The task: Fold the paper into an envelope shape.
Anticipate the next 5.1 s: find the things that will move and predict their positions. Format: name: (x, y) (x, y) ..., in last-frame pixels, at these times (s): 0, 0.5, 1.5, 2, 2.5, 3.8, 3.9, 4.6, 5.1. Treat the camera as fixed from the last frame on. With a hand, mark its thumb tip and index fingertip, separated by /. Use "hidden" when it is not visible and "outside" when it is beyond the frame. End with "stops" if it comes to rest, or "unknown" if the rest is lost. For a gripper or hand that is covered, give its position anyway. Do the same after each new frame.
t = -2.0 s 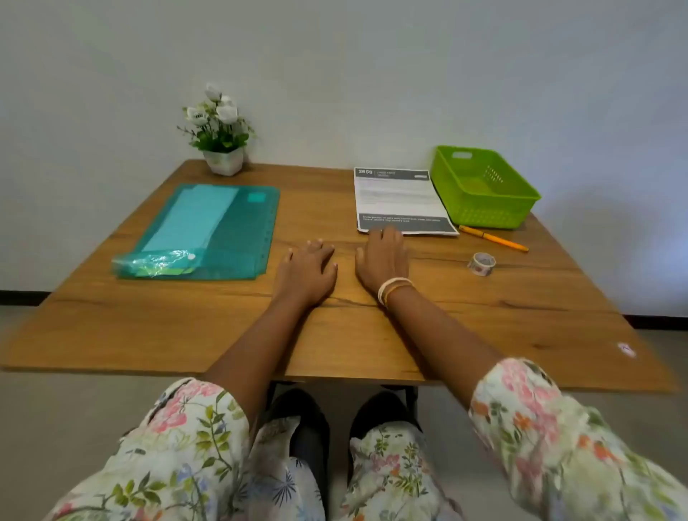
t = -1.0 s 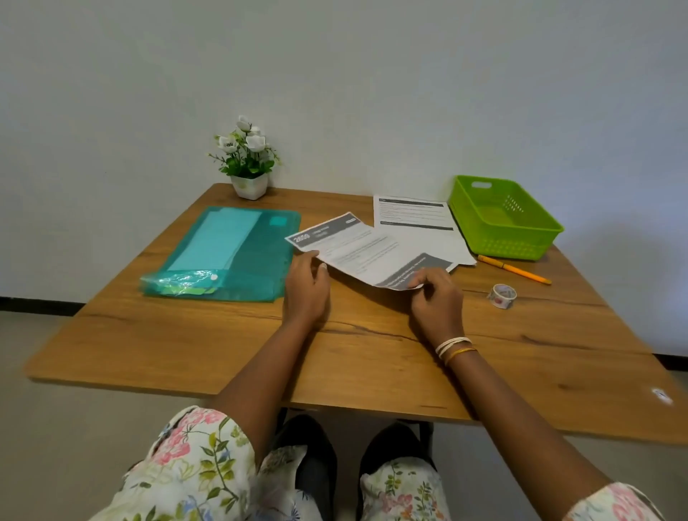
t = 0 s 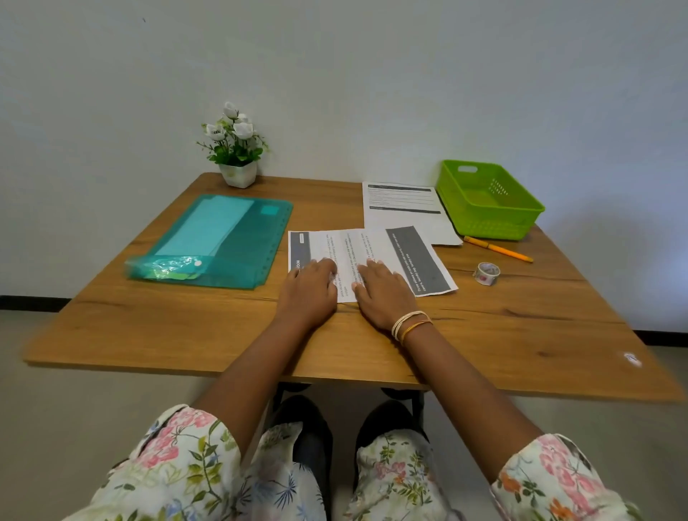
printed paper sheet with grey bands: (368, 262) (365, 264) (374, 263) (384, 264) (380, 265) (376, 265) stops
left hand: (331, 278)/(334, 270) (330, 278)/(332, 260) (298, 263)/(303, 255) (299, 249)/(303, 242) (336, 277)/(342, 265) (339, 274)/(337, 241) (342, 277)/(345, 248) (342, 282)/(348, 265) (337, 279)/(344, 258)
right hand: (356, 282)/(362, 263) (406, 281)/(418, 264) (353, 293)/(361, 265) (338, 276)/(340, 258) (352, 288)/(364, 269) (377, 275)/(379, 263) (376, 281)/(384, 264) (346, 294)/(362, 270) (346, 298)/(358, 281)

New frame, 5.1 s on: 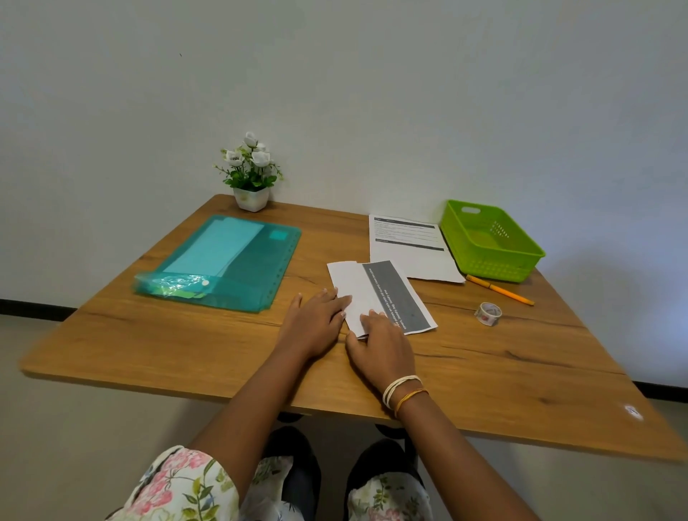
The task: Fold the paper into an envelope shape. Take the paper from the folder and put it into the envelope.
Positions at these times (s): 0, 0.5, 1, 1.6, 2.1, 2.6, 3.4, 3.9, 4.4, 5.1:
printed paper sheet with grey bands: (380, 298) (373, 289) (357, 305) (358, 302) (359, 303) (358, 302) (362, 308) (366, 309) (398, 293) (400, 293)
left hand: (342, 307)/(350, 288) (342, 306)/(340, 264) (346, 306)/(350, 282) (346, 310)/(351, 290) (342, 308)/(343, 287) (336, 304)/(329, 278) (337, 306)/(331, 281) (341, 307)/(332, 280) (341, 308)/(334, 285) (277, 302)/(271, 278)
right hand: (350, 328)/(362, 312) (392, 300)/(383, 301) (409, 308)/(401, 312) (383, 295)/(386, 282) (349, 307)/(352, 296) (393, 309)/(402, 287) (383, 310)/(393, 288) (368, 318)/(377, 293) (390, 302)/(405, 281) (327, 302)/(326, 290)

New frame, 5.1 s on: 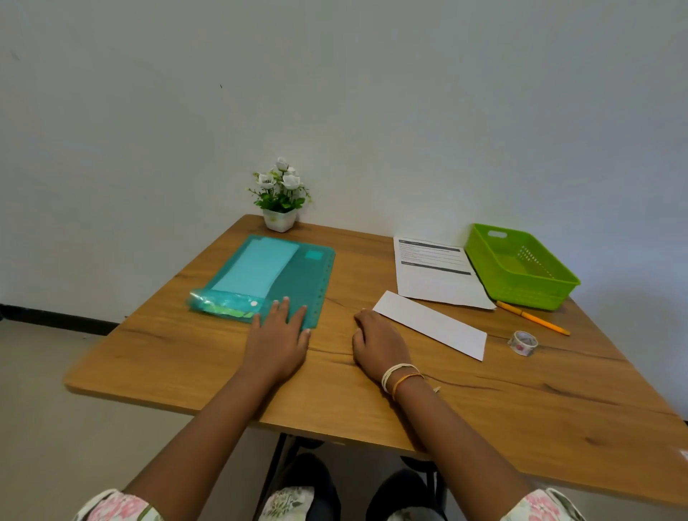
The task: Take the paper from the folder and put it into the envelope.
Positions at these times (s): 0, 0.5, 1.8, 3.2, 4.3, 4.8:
teal plastic folder: (271, 280) (331, 284) (329, 288) (332, 293) (327, 286) (333, 289)
long white envelope: hidden hidden hidden (313, 287) (343, 296) (398, 238)
left hand: (308, 325)/(301, 300) (364, 327)/(363, 292) (291, 302)/(309, 301) (307, 313)/(305, 310) (301, 311)/(300, 314) (291, 296)/(298, 319)
right hand: (357, 326)/(355, 314) (393, 322)/(388, 309) (350, 317)/(348, 315) (341, 322)/(340, 318) (388, 299)/(393, 293) (476, 223)/(480, 227)

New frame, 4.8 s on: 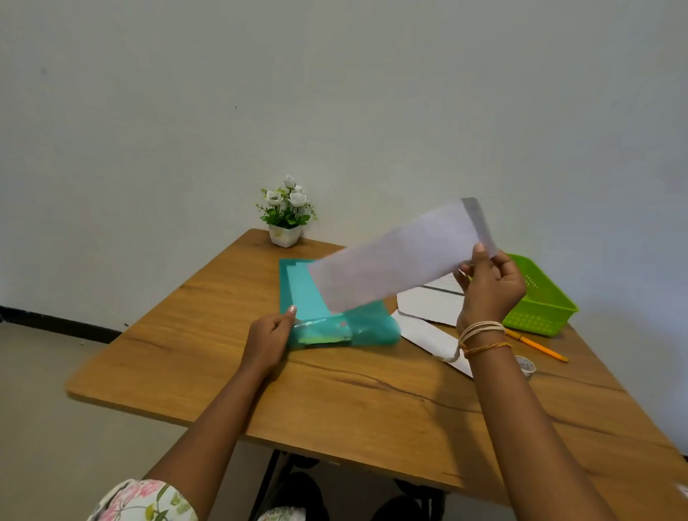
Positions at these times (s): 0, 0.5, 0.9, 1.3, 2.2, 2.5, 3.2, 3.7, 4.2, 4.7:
teal plastic folder: (335, 304) (331, 299) (318, 297) (316, 298) (288, 288) (292, 290) (282, 284) stops
long white envelope: (401, 257) (416, 315) (408, 318) (408, 321) (408, 321) (406, 321) (394, 310) (363, 327) (350, 323) (349, 315)
left hand: (294, 309)/(299, 332) (302, 324)/(305, 310) (289, 320)/(288, 308) (292, 323)/(290, 310) (291, 320)/(283, 304) (318, 335)/(319, 315) (350, 339)/(335, 315) (354, 340)/(352, 315) (369, 364)/(367, 338) (359, 348)/(361, 343)
right hand: (477, 246)/(481, 250) (449, 355)/(470, 349) (429, 334)/(458, 323) (328, 323)/(328, 302) (316, 301)/(313, 291) (382, 319)/(384, 305) (408, 316)/(408, 315) (376, 319)/(384, 324) (406, 330)/(422, 317) (369, 350)/(374, 326)

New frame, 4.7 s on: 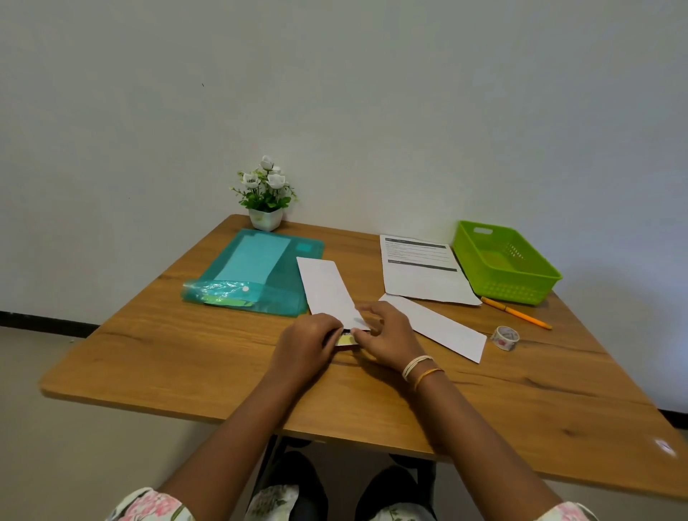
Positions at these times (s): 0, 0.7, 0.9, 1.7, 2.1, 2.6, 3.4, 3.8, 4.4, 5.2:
printed paper sheet with grey bands: (434, 327) (434, 327) (434, 327) (434, 327) (434, 327) (434, 327) (411, 341) (405, 336) (379, 346) (350, 344)
left hand: (341, 330)/(342, 325) (335, 323)/(341, 315) (342, 312)/(343, 298) (333, 293)/(347, 300) (332, 292)/(345, 298) (319, 284)/(343, 297) (321, 267)/(344, 288) (313, 271)/(339, 288) (310, 272)/(340, 291) (306, 271)/(343, 289)
right hand: (351, 331)/(356, 307) (351, 324)/(346, 311) (359, 318)/(354, 303) (349, 334)/(352, 313) (342, 320)/(350, 306) (372, 290)/(370, 287) (386, 336)/(412, 317) (402, 325)/(400, 320) (386, 352)/(377, 352) (341, 320)/(344, 329)

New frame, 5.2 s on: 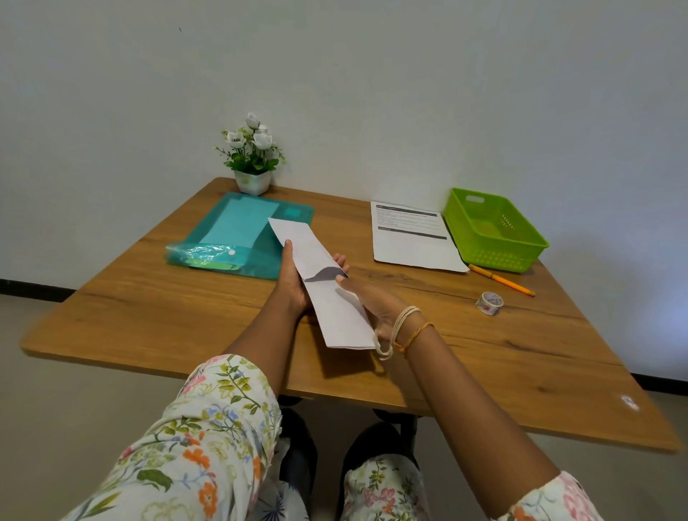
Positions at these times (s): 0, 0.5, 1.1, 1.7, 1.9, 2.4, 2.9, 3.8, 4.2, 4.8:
printed paper sheet with grey bands: (338, 306) (328, 290) (329, 287) hidden hidden hidden hidden hidden hidden hidden
long white envelope: (307, 254) (308, 251) (311, 257) (311, 255) (312, 256) (335, 257) (371, 285) (374, 292) (371, 294) (354, 258)
left hand: (294, 235)/(332, 255) (296, 234)/(328, 253) (301, 238)/(331, 257) (301, 241)/(331, 257) (300, 239)/(333, 256) (343, 270)/(338, 258) (350, 277)/(336, 254) (372, 288)/(373, 277) (373, 285)/(375, 272) (385, 238)/(388, 226)
right hand: (329, 283)/(332, 293) (329, 283)/(338, 281) (329, 287)/(332, 280) (321, 282)/(326, 277) (321, 292)/(324, 280) (377, 290)/(395, 283) (435, 295)/(441, 291) (446, 297)/(436, 296) (425, 301)/(438, 300) (420, 254)/(402, 267)

